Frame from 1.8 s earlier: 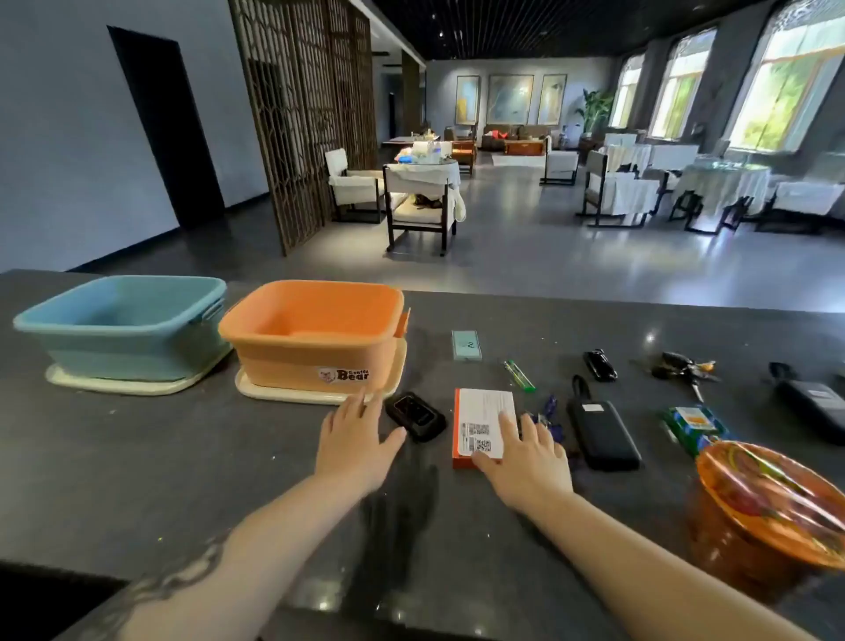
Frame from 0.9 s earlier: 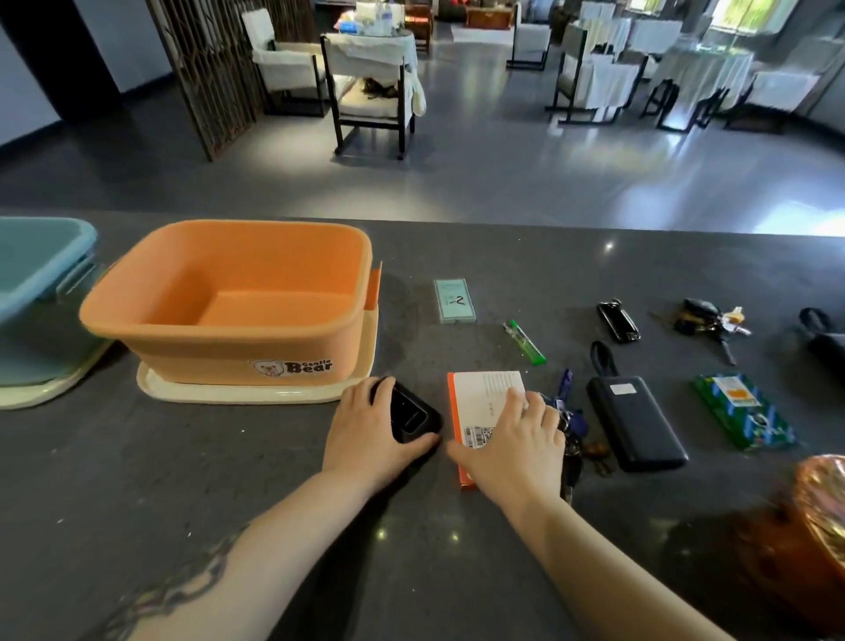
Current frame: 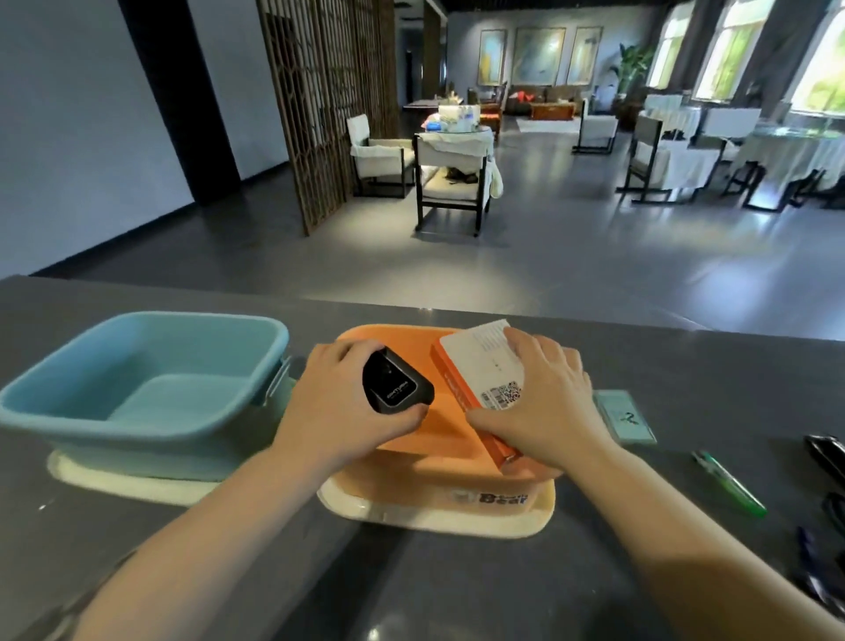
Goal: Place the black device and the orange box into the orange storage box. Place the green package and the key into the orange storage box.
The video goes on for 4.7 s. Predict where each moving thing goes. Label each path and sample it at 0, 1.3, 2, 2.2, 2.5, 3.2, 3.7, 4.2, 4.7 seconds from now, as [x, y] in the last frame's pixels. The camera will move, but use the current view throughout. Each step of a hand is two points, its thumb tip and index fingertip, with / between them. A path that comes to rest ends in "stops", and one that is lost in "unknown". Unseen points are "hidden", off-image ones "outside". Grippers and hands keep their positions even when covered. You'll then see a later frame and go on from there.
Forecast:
small black rounded device: [393, 382] [376, 401] [409, 406] [409, 403] [409, 395] [398, 392] stops
orange and white box with QR code: [486, 386] [415, 411] stops
pale teal card pack: [625, 416] [625, 416] [625, 416] [625, 416] [625, 416] [625, 416] [628, 409] [662, 403] [510, 337]
green lighter: [729, 482] [729, 482] [729, 482] [729, 482] [729, 482] [729, 482] [722, 472] [734, 455] [623, 332]
left hand: [424, 412]/[391, 346] [379, 429]/[395, 375] [384, 432]/[437, 386] [409, 419]/[423, 383] [395, 392]/[418, 391] [667, 420]/[683, 404] [663, 431]/[639, 394] [680, 420]/[661, 387] [520, 355]/[511, 320]
right hand: [462, 406]/[503, 324] [415, 436]/[398, 387] [453, 403]/[446, 369] [451, 401]/[445, 370] [449, 401]/[444, 371] [745, 496]/[733, 458] [728, 467]/[740, 459] [730, 453]/[741, 450] [613, 343]/[622, 334]

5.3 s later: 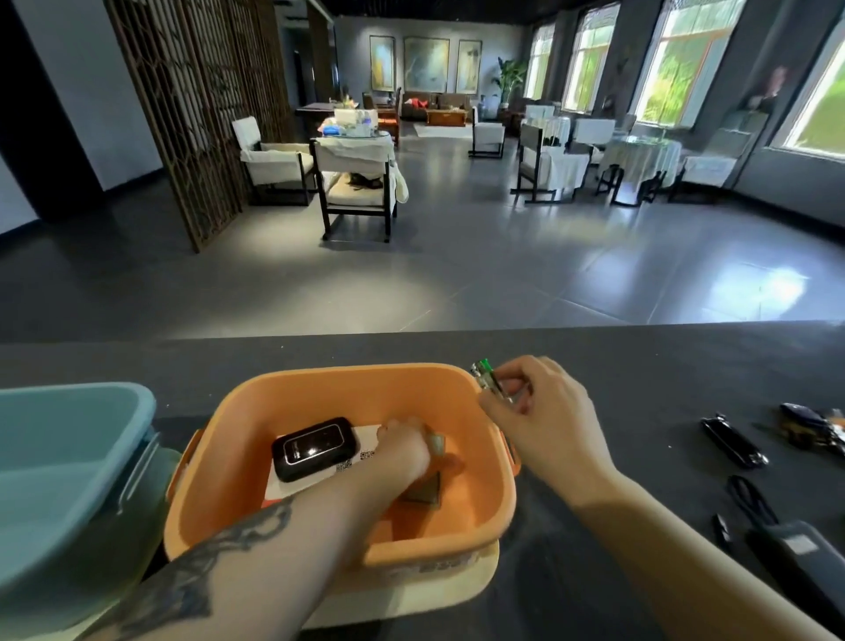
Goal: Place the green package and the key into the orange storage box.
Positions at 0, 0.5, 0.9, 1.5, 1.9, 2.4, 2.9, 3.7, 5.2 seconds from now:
small black rounded device: [314, 448] [322, 445] [331, 442] [322, 443] stops
green lighter: [491, 381] [422, 460] [414, 466] [422, 461] stops
key bunch with blue fobs and black strap: [722, 533] [722, 533] [722, 533] [722, 533] [722, 533] [742, 617] [717, 622] [545, 449] [333, 457]
black power bank with white sticker: [805, 568] [805, 568] [805, 568] [805, 568] [805, 568] [816, 571] [820, 582] [698, 432] [403, 434]
left hand: [458, 455]/[428, 429] [312, 442]/[313, 424] [327, 441]/[325, 423] [483, 409]/[486, 387] [771, 537]/[765, 506] [800, 633]/[776, 581] [743, 613]/[733, 606] [577, 374]/[571, 387] [303, 413]/[298, 419]
right hand: [483, 388]/[490, 377] [410, 448]/[420, 452] [395, 465]/[416, 453] [528, 417]/[552, 400] outside [794, 587]/[836, 538] [788, 597]/[844, 563] [671, 488]/[704, 389] [387, 487]/[405, 407]

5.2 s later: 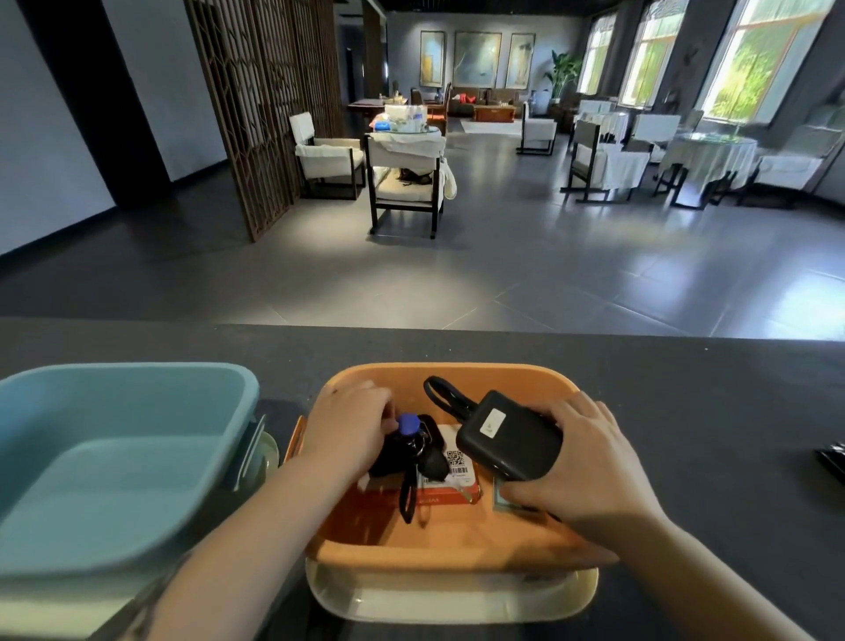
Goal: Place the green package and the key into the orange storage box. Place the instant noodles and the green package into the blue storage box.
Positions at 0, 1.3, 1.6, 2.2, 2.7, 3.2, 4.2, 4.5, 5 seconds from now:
key bunch with blue fobs and black strap: [415, 452] [395, 454] [407, 450] stops
black power bank with white sticker: [512, 437] [442, 533] [442, 533] hidden hidden hidden hidden hidden hidden
left hand: [397, 407]/[392, 412] [364, 452]/[373, 444] [390, 460]/[396, 459] [778, 523]/[787, 519] outside outside outside outside outside
right hand: [499, 492]/[513, 409] [464, 535]/[463, 492] [465, 540]/[465, 500] outside outside outside outside outside outside/[298, 552]

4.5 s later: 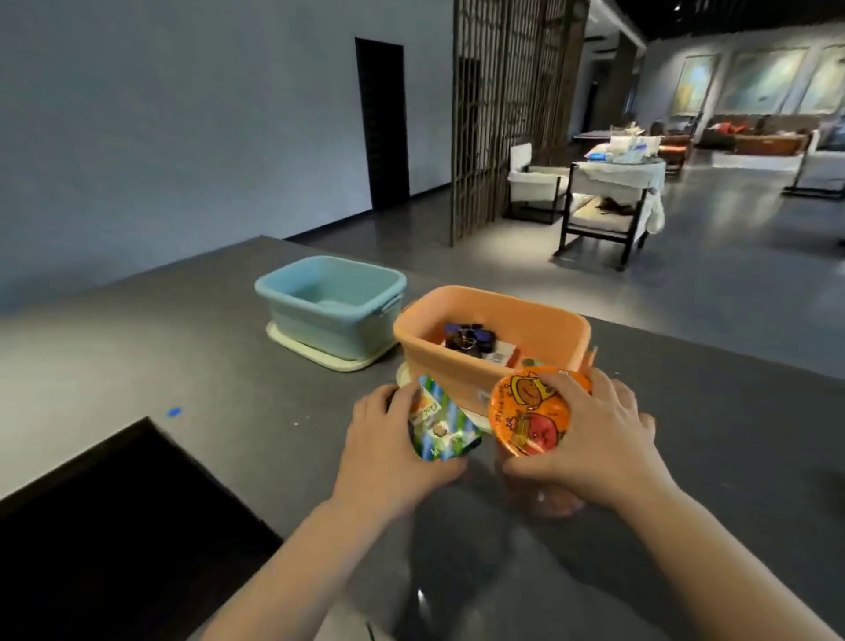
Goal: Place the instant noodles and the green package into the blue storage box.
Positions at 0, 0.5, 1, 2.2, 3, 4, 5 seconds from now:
green and blue striped package: [440, 422] [285, 327] [287, 257] [318, 297] [320, 300] hidden hidden
orange instant noodle cup: [539, 426] [364, 312] [324, 232] [328, 268] [338, 275] hidden hidden
left hand: [466, 467]/[423, 377] [304, 356]/[285, 302] [301, 278]/[289, 242] [323, 311]/[325, 305] [320, 319]/[338, 298] [599, 492]/[639, 454] outside
right hand: [502, 462]/[533, 367] [354, 342]/[390, 279] [318, 252]/[352, 213] [346, 262]/[362, 257] [333, 287]/[353, 275] [672, 593]/[767, 592] unknown

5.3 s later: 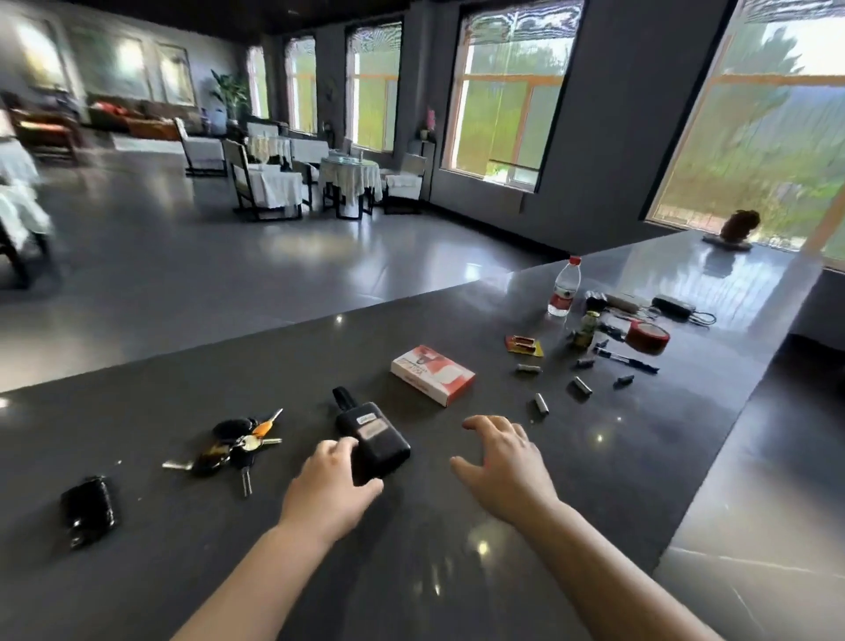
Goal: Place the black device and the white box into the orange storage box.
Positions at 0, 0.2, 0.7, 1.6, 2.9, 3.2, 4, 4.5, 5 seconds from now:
black power bank with red-bordered label: [372, 437] [376, 428] [364, 434] outside hidden hidden hidden hidden hidden
white and orange WiFi box: [433, 374] [433, 374] [427, 367] outside hidden hidden hidden hidden hidden
left hand: [382, 474]/[357, 435] [422, 432]/[369, 400] [399, 434]/[336, 400] outside unknown
right hand: [451, 452]/[462, 416] [458, 406]/[464, 375] [418, 389]/[442, 352] outside/[13, 549] unknown

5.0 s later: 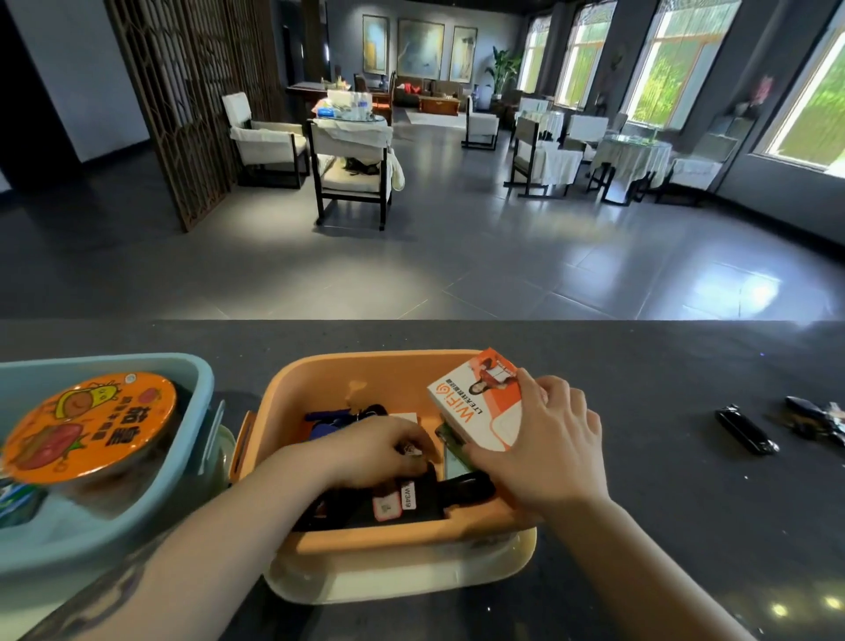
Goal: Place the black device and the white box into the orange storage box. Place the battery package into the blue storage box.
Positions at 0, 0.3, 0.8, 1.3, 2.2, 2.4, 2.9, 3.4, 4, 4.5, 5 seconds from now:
key bunch with blue fobs and black strap: [343, 422] [369, 434] [371, 434] [371, 433] hidden hidden hidden hidden hidden hidden hidden
white and orange WiFi box: [482, 402] [448, 426] [445, 431] [440, 436] hidden hidden hidden hidden hidden hidden hidden
left hand: [431, 464]/[438, 453] [363, 423]/[373, 416] [369, 425]/[375, 414] [369, 417]/[377, 409] outside outside outside outside outside outside outside
right hand: [457, 432]/[516, 359] [420, 451]/[471, 383] [424, 441]/[468, 409] [425, 427]/[454, 401] outside outside outside outside outside outside outside

